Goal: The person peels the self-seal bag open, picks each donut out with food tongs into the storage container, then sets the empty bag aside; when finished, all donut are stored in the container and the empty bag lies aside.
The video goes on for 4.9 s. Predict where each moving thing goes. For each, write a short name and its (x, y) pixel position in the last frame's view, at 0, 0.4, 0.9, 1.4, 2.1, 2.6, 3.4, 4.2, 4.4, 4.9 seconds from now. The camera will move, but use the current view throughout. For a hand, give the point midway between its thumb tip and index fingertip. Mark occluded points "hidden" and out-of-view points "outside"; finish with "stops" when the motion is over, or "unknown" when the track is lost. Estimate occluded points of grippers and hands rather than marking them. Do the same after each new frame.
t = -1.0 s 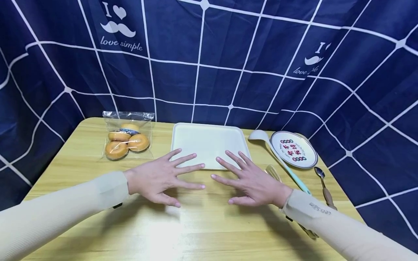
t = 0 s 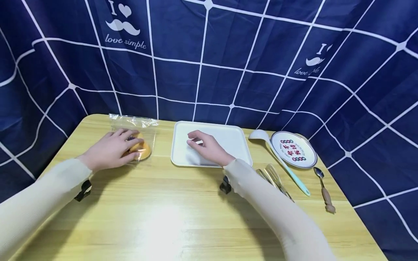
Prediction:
clear plastic self-seal bag: (131, 139) (143, 156) (154, 173) (182, 184) (198, 196) stops
blue-frosted donut: (143, 148) (148, 158) (161, 170) (186, 182) (203, 192) stops
chocolate sprinkle donut: hidden hidden (152, 173) (177, 177) (194, 185) stops
golden-brown donut: (140, 150) (147, 175) (155, 189) (171, 198) (186, 207) stops
left hand: (146, 149) (153, 171) (164, 183) (185, 185) (202, 192) (209, 166) stops
right hand: (193, 140) (178, 139) (187, 159) (218, 190) (237, 209) (233, 164) (224, 163) (234, 161) (231, 171) (236, 178)

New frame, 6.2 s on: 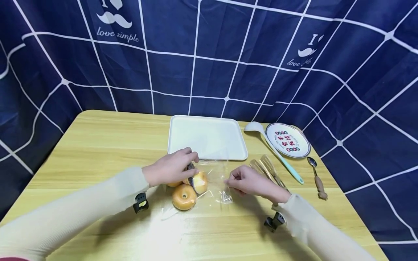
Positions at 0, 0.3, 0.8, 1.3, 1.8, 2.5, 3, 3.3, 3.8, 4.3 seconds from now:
metal food tongs: (278, 183) (278, 183) (278, 183) (278, 183) (278, 183) (279, 186) (280, 182) (274, 166) (258, 173) (238, 172)
right hand: (237, 188) (242, 190) (247, 192) (240, 178) (261, 169) (281, 184) (283, 185) (279, 172) (263, 177) (244, 177)

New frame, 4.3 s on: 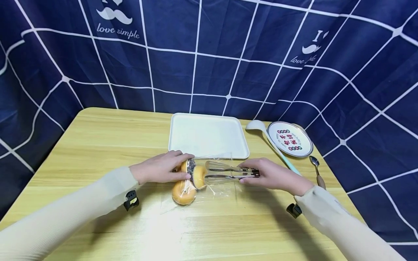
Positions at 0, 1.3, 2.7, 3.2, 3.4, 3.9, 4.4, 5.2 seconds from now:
metal food tongs: (239, 173) (253, 174) (240, 178) (242, 182) (241, 183) (242, 184) (253, 178) (265, 146)
blue-frosted donut: (199, 177) (204, 177) (201, 173) (201, 171) (201, 171) (201, 170) (209, 168) (226, 131)
right hand: (245, 176) (255, 176) (241, 185) (242, 188) (240, 189) (241, 189) (249, 180) (266, 152)

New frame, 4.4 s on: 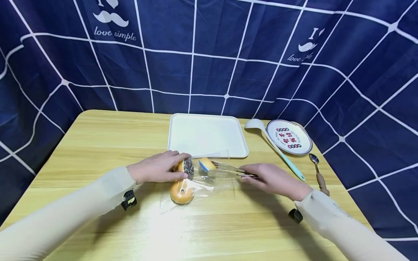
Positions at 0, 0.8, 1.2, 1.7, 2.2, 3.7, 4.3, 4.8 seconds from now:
metal food tongs: (242, 173) (260, 146) (224, 132) (211, 134) (212, 134) (224, 132) (260, 151) (258, 178)
blue-frosted donut: (207, 167) (223, 130) (196, 118) (185, 120) (185, 120) (190, 121) stops
right hand: (247, 179) (264, 150) (229, 135) (212, 133) (213, 133) (226, 131) (263, 155) (262, 181)

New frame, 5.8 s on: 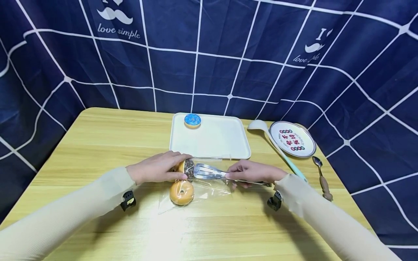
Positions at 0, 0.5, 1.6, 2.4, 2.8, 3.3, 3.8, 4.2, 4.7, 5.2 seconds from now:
metal food tongs: (231, 177) (226, 175) (228, 178) (233, 178) (239, 180) (246, 180) (265, 181) (270, 182) (278, 174) (267, 149)
chocolate sprinkle donut: (187, 169) (186, 169) (188, 172) (190, 171) (195, 173) (201, 173) (217, 169) (223, 169) (231, 157) (229, 128)
right hand: (235, 183) (232, 182) (235, 184) (238, 183) (243, 185) (251, 186) (271, 188) (277, 189) (284, 180) (270, 153)

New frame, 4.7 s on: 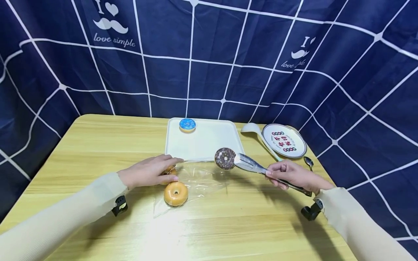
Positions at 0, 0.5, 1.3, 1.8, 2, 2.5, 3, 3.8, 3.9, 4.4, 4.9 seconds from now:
metal food tongs: (271, 174) (260, 150) (244, 147) (244, 147) (244, 147) (249, 146) (259, 158) (249, 171) (246, 171) (226, 175) (220, 182)
chocolate sprinkle donut: (225, 158) (223, 130) (216, 127) stops
right hand: (277, 179) (263, 154) (245, 146) (244, 146) (244, 146) (251, 147) (262, 162) (253, 174) (250, 175) (234, 180) (225, 182)

